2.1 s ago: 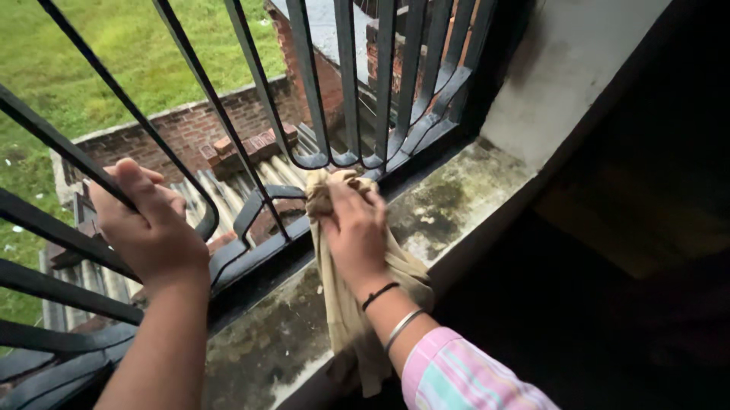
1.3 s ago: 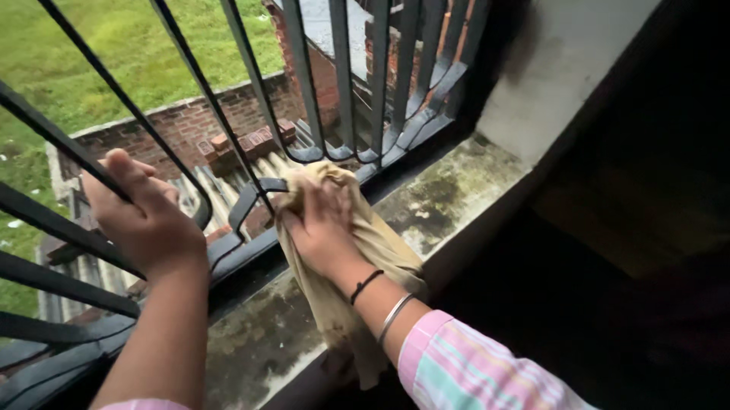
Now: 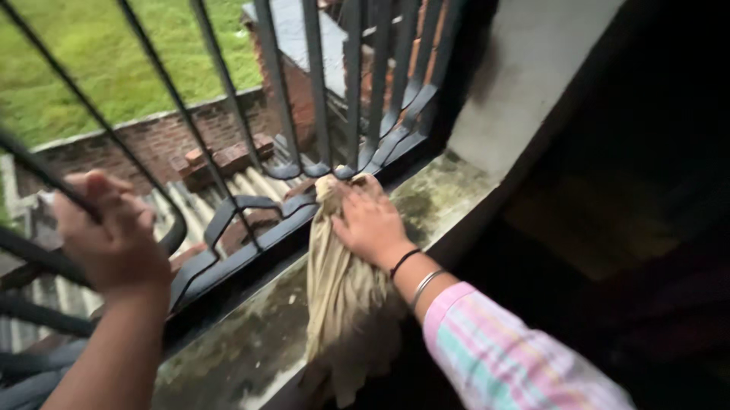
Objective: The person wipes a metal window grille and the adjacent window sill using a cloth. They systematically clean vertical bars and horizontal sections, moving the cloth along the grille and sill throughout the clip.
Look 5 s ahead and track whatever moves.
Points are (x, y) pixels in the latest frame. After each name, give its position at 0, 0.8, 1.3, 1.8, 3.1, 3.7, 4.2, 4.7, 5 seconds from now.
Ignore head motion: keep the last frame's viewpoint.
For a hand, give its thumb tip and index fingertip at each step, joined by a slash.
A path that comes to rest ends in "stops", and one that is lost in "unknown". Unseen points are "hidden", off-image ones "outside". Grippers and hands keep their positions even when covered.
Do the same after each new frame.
beige cloth: (348, 287) (329, 265) (326, 289) (338, 284) (293, 290) (327, 280) (373, 251) (405, 230) (407, 233)
left hand: (95, 176)/(111, 190) (92, 170)/(114, 186) (105, 171)/(128, 187) (104, 171)/(129, 190) (71, 166)/(95, 182) (73, 161)/(89, 179) (146, 190)/(65, 196) (219, 179)/(134, 160) (226, 180)/(146, 157)
right hand: (334, 217)/(336, 185) (248, 206)/(240, 184) (271, 246)/(289, 182) (328, 221)/(302, 192) (284, 232)/(270, 188) (327, 217)/(323, 188) (400, 176)/(398, 166) (384, 149)/(400, 128) (377, 171)/(378, 157)

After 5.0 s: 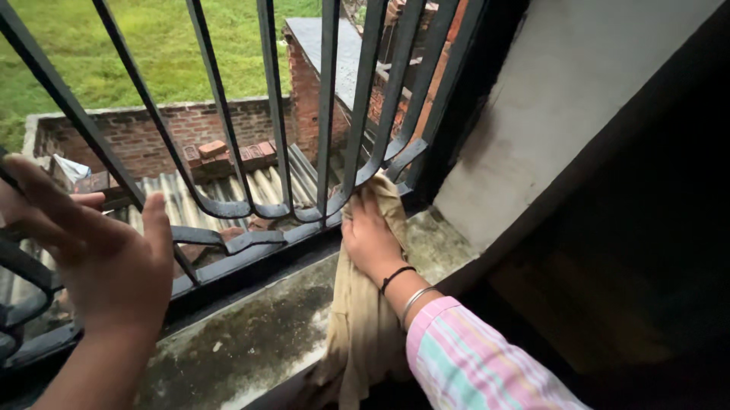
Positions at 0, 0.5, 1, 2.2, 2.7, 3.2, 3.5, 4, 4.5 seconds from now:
beige cloth: (362, 294) (366, 292) (363, 292) (364, 277) (363, 305) (371, 300) (379, 283) (387, 282) (403, 269)
left hand: (150, 219)/(26, 198) (145, 225)/(67, 185) (155, 216)/(102, 186) (151, 223)/(110, 200) (157, 218)/(112, 205) (156, 214)/(113, 204) (163, 218)/(120, 205) (162, 220)/(120, 203) (164, 223)/(125, 211)
right hand: (343, 222)/(350, 207) (339, 221)/(341, 217) (338, 236)/(335, 224) (269, 271)/(291, 228) (339, 242)/(336, 229) (337, 232)/(351, 202) (360, 218)/(380, 182) (360, 216)/(374, 183) (382, 193)/(400, 168)

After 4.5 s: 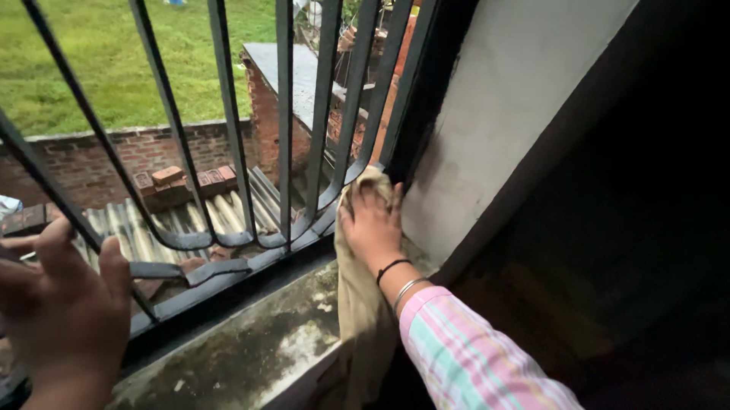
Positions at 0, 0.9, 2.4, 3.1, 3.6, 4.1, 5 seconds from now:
beige cloth: (363, 287) (358, 299) (352, 294) (270, 366) (275, 322) (274, 353) (278, 341)
left hand: (108, 260)/(63, 251) (99, 248)/(56, 241) (340, 288)/(333, 277) (207, 280)/(191, 284) (22, 270)/outside (43, 270)/(17, 250) (28, 284)/outside
right hand: (338, 215)/(354, 190) (321, 254)/(343, 220) (360, 183)/(344, 182) (254, 303)/(256, 270) (185, 297)/(182, 260) (226, 307)/(243, 255) (199, 348)/(212, 324)

